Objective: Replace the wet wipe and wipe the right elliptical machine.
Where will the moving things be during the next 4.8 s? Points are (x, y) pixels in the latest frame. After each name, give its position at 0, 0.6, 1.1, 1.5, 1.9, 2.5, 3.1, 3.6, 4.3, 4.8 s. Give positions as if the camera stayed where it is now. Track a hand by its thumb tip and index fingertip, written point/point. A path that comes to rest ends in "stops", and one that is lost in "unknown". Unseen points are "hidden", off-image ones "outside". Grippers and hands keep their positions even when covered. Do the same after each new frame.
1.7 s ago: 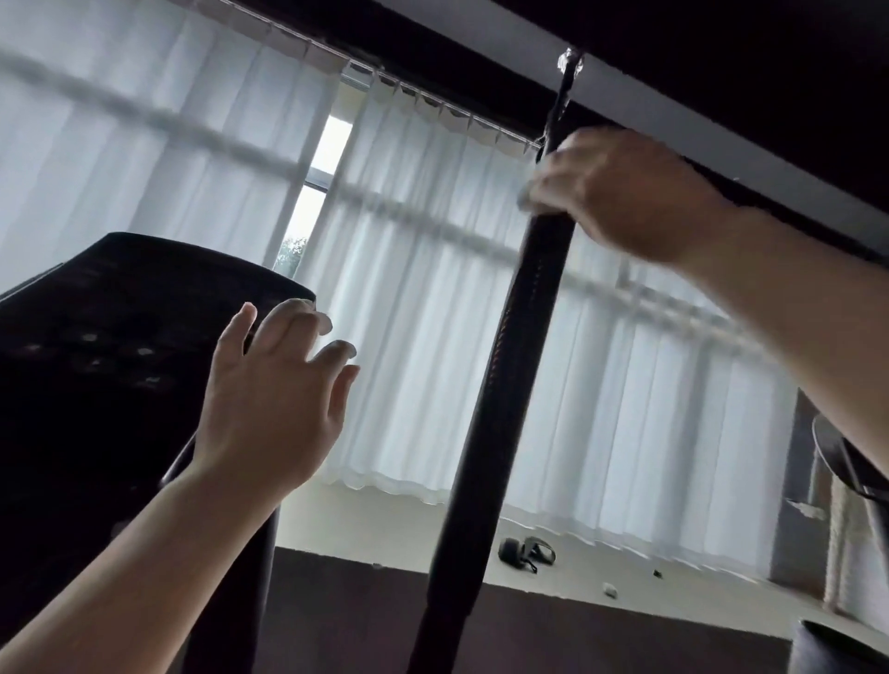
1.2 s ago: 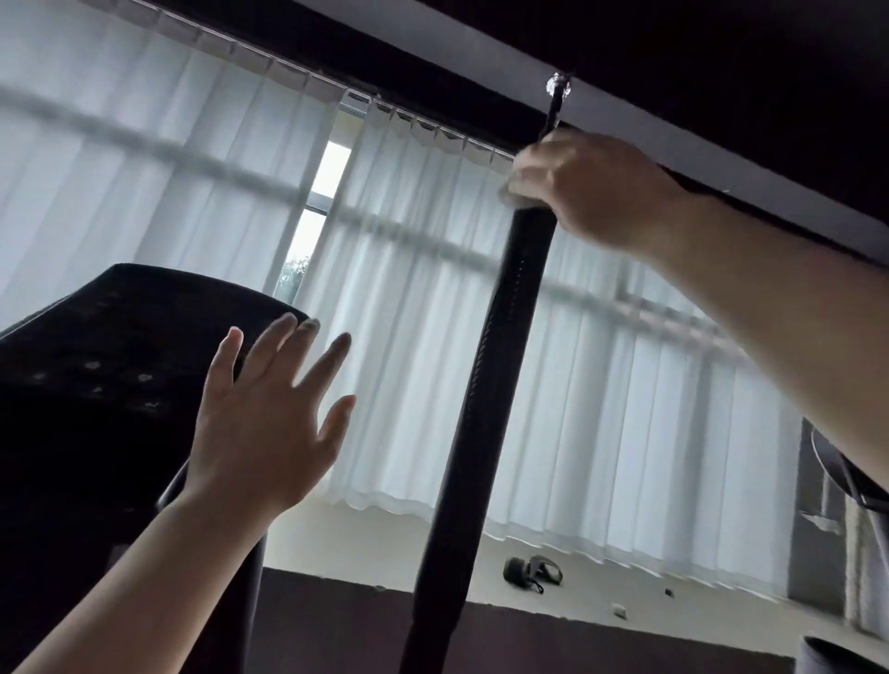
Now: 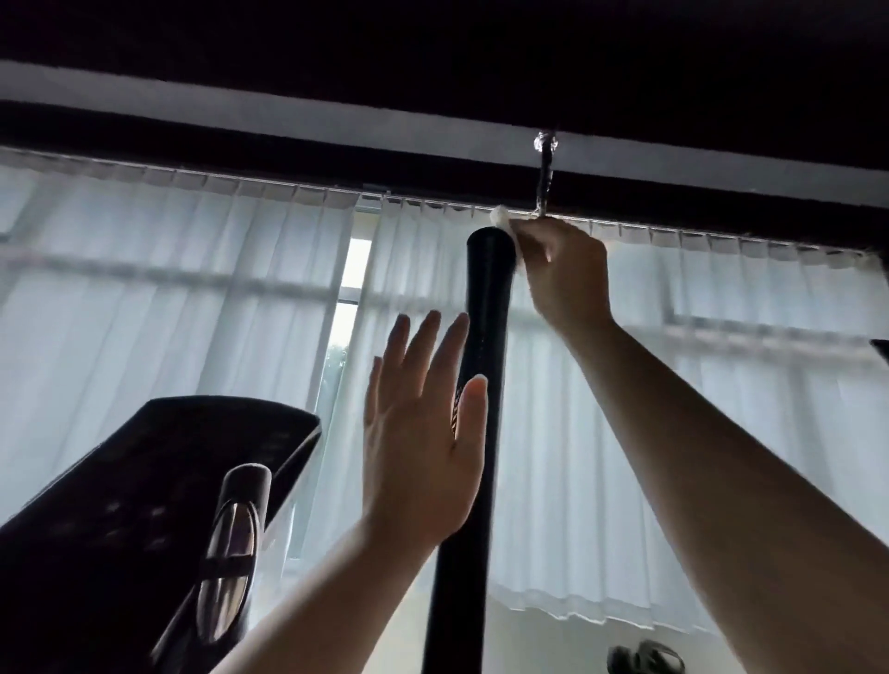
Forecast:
crumpled white wet wipe: (501, 218) (516, 268) (510, 349) (488, 475) (497, 378) (497, 471) (472, 659) outside outside outside
left hand: (475, 376)/(459, 309) (497, 401)/(495, 348) (491, 396)/(473, 345) (462, 498)/(439, 417) (483, 603)/(451, 494) outside/(444, 624) outside outside outside outside
right hand: (507, 222)/(502, 235) (525, 269)/(502, 270) (521, 359)/(503, 344) (493, 516)/(486, 471) (507, 408)/(493, 382) (508, 501)/(506, 461) outside/(483, 671) outside outside outside

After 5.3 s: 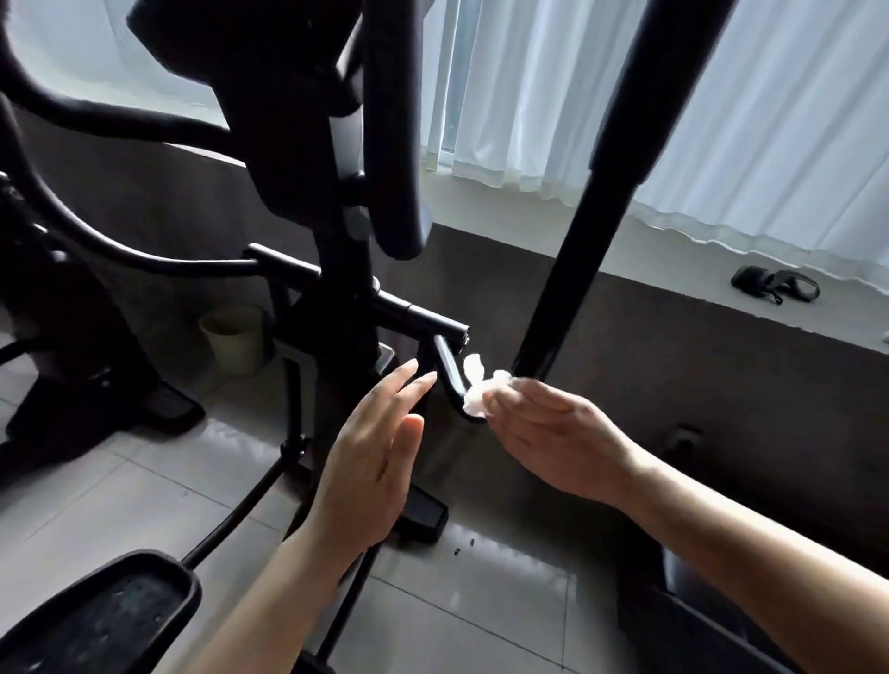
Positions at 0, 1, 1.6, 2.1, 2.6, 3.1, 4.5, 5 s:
crumpled white wet wipe: (482, 388) (441, 344) (498, 395) (502, 370) (568, 302) (571, 317) (527, 401) (600, 259)
left hand: (418, 406)/(433, 373) (333, 380)/(319, 347) (421, 405)/(429, 373) (470, 410)/(470, 354) (509, 356)/(497, 296) (531, 390)/(519, 351) (542, 407)/(513, 383) (567, 354)/(528, 316)
right hand: (521, 400)/(509, 378) (428, 373)/(434, 346) (500, 432)/(514, 416) (519, 396)/(507, 393) (526, 346)/(581, 281) (564, 351)/(573, 307) (536, 426)/(519, 383) (615, 290)/(612, 237)

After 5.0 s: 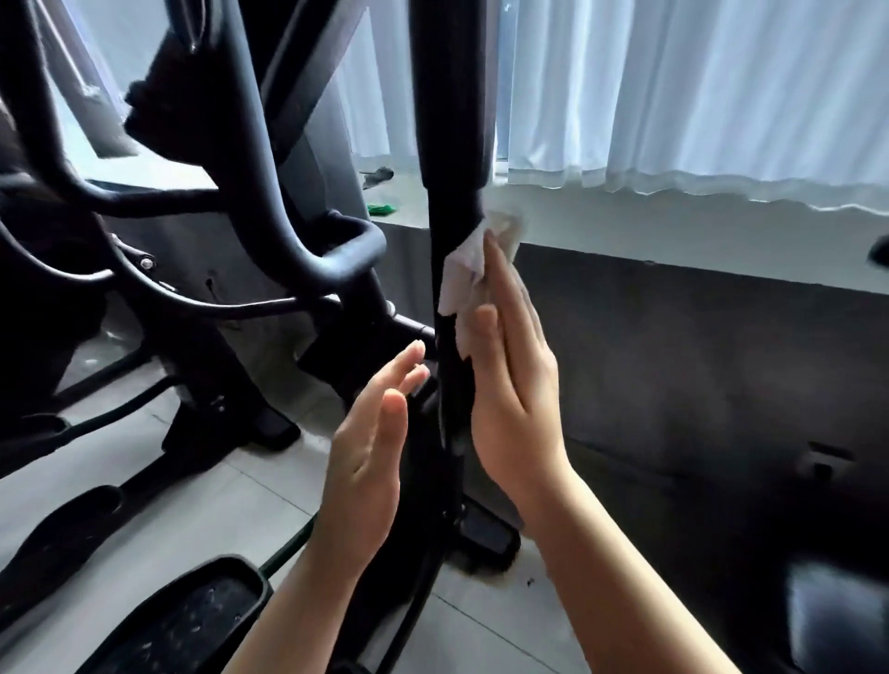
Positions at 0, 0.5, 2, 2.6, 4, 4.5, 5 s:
crumpled white wet wipe: (474, 272) (484, 225) (442, 396) (451, 422) hidden hidden (444, 421)
left hand: (407, 388)/(425, 340) (421, 394)/(440, 349) (456, 432)/(420, 418) (496, 441)/(463, 416) unknown
right hand: (486, 307)/(496, 244) (486, 236)/(481, 184) (458, 404)/(442, 403) (476, 434)/(447, 419) unknown

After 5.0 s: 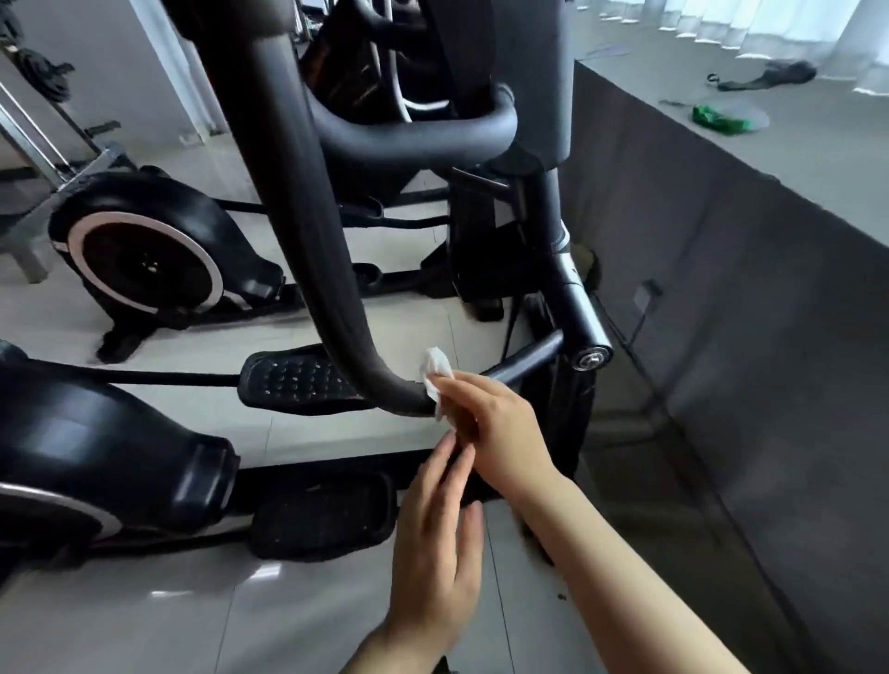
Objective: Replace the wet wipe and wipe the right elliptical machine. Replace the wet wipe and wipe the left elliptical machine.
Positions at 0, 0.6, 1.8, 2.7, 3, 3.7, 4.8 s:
crumpled white wet wipe: (439, 379) (592, 298) (789, 205) (712, 102) (699, 81) (695, 87) hidden
white wet wipe sheet: hidden hidden hidden hidden hidden (740, 72) (569, 63)
left hand: (467, 496)/(464, 442) (604, 352)/(616, 321) (791, 199)/(790, 199) (705, 101)/(706, 99) (695, 78)/(693, 76) (697, 86)/(699, 85) (547, 57)/(544, 48)
right hand: (457, 411)/(436, 391) (610, 325)/(592, 310) (800, 197)/(791, 190) (746, 92)/(746, 89) (738, 98)/(747, 102) (749, 72)/(744, 70) (576, 63)/(583, 62)

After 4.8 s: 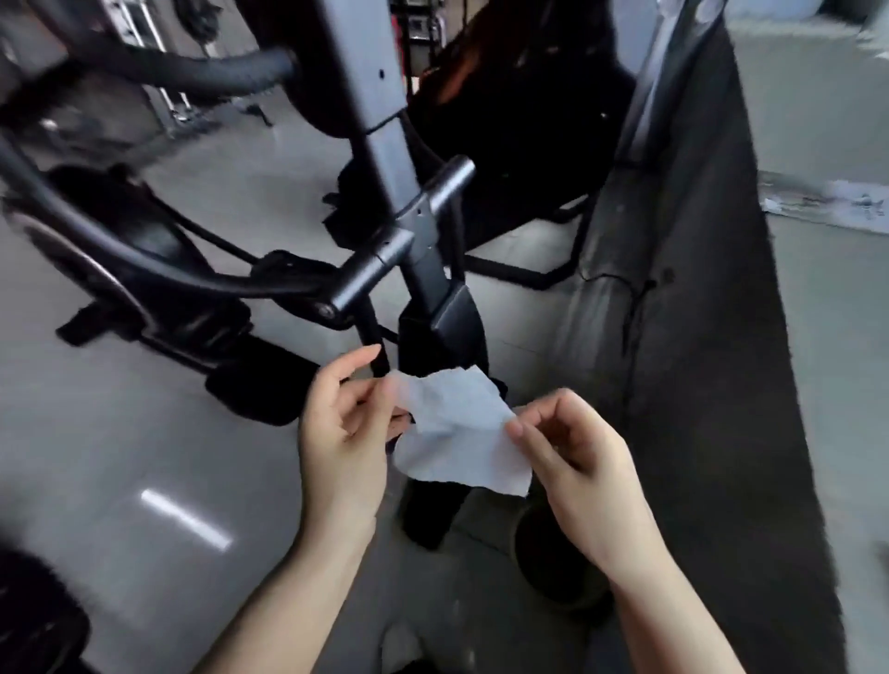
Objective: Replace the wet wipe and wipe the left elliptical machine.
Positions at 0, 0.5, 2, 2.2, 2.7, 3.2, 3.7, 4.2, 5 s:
white wet wipe sheet: (458, 429) (85, 452) outside outside outside outside outside outside hidden
left hand: (393, 376)/(384, 351) (51, 406)/(34, 369) outside outside outside outside unknown
right hand: (506, 424)/(518, 445) (80, 434)/(92, 449) outside outside outside outside outside unknown

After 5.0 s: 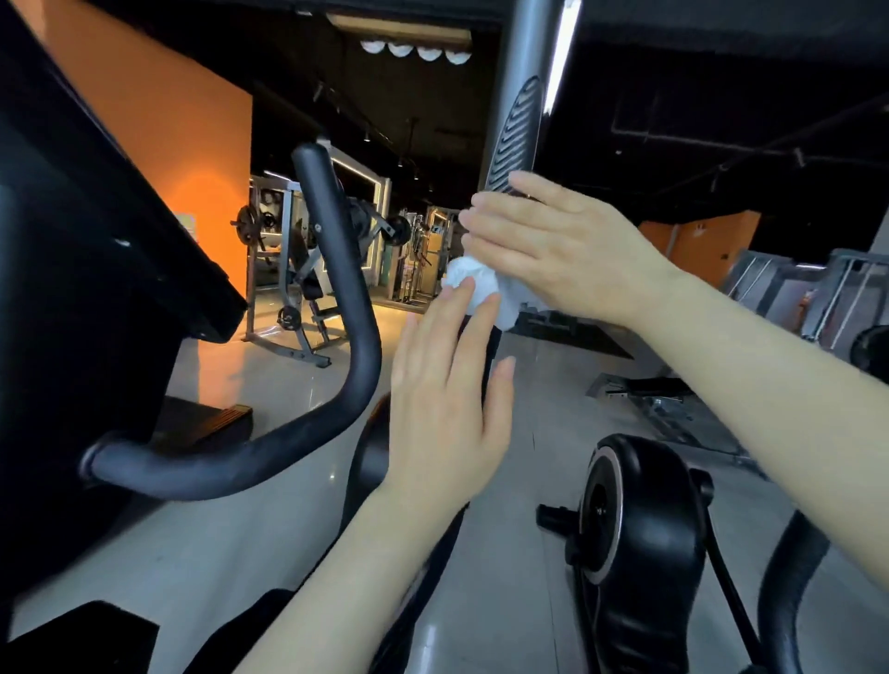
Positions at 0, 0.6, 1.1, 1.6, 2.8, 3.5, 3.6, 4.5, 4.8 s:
white wet wipe sheet: (486, 289) (508, 198) outside outside outside outside outside outside outside
left hand: (496, 353)/(485, 298) (492, 242)/(471, 174) (513, 53)/outside outside outside outside outside outside outside
right hand: (510, 237)/(476, 224) (494, 239)/(470, 198) outside outside outside outside outside outside outside

